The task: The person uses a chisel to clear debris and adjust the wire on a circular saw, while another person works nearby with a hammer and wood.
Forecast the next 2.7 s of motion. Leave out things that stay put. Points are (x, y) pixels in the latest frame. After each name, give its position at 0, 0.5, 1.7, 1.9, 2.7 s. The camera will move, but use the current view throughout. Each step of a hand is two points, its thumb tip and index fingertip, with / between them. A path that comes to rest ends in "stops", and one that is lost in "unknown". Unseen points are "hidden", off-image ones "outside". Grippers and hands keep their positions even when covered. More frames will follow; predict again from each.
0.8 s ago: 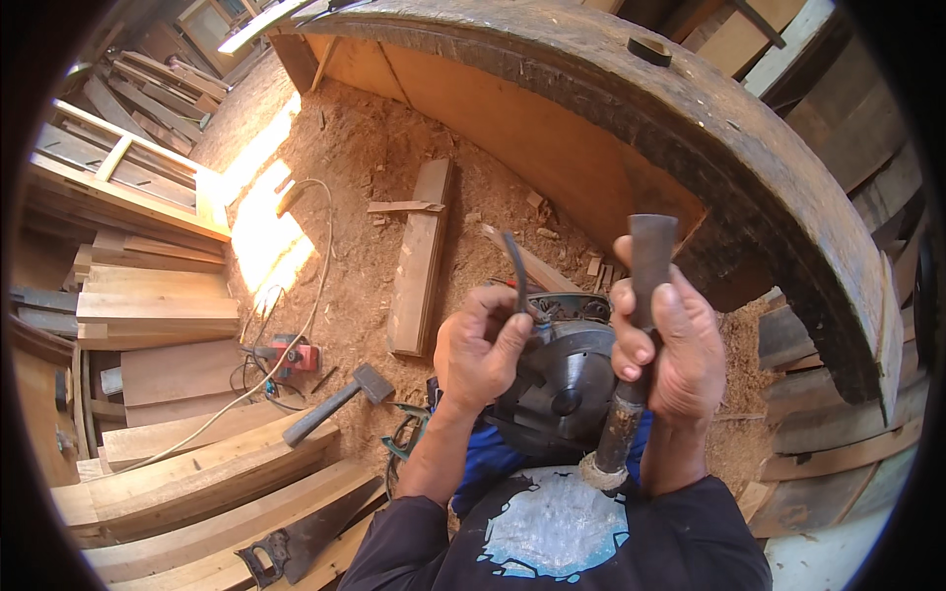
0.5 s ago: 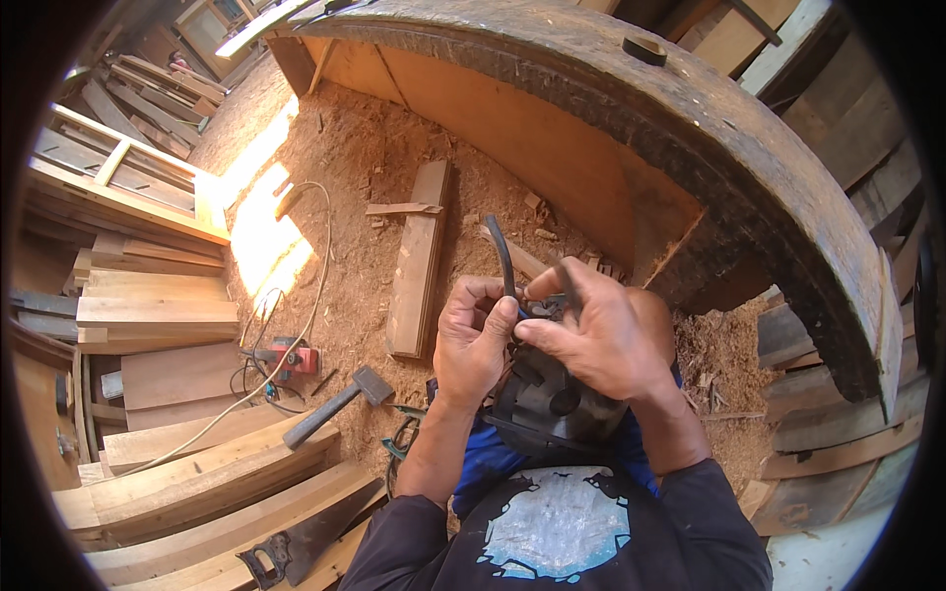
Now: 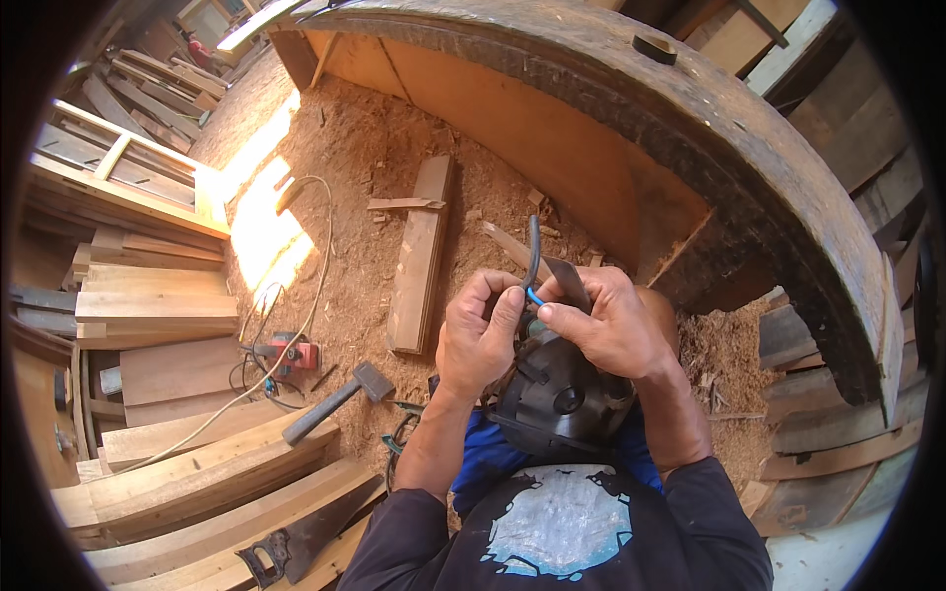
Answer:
steel chisel with dark handle: (571, 290) (588, 290) (584, 371) (583, 371) (571, 384)
black power cable with blue wire: (534, 263) (551, 270) (523, 248) (520, 252) (534, 249)
left hand: (518, 290)/(522, 291) (526, 293)/(533, 293) (509, 276)/(540, 262) (516, 284)/(544, 255) (528, 293)/(521, 282)
right hand: (544, 311)/(544, 314) (555, 315)/(552, 319) (597, 336)/(562, 295) (596, 333)/(559, 297) (579, 353)/(547, 310)

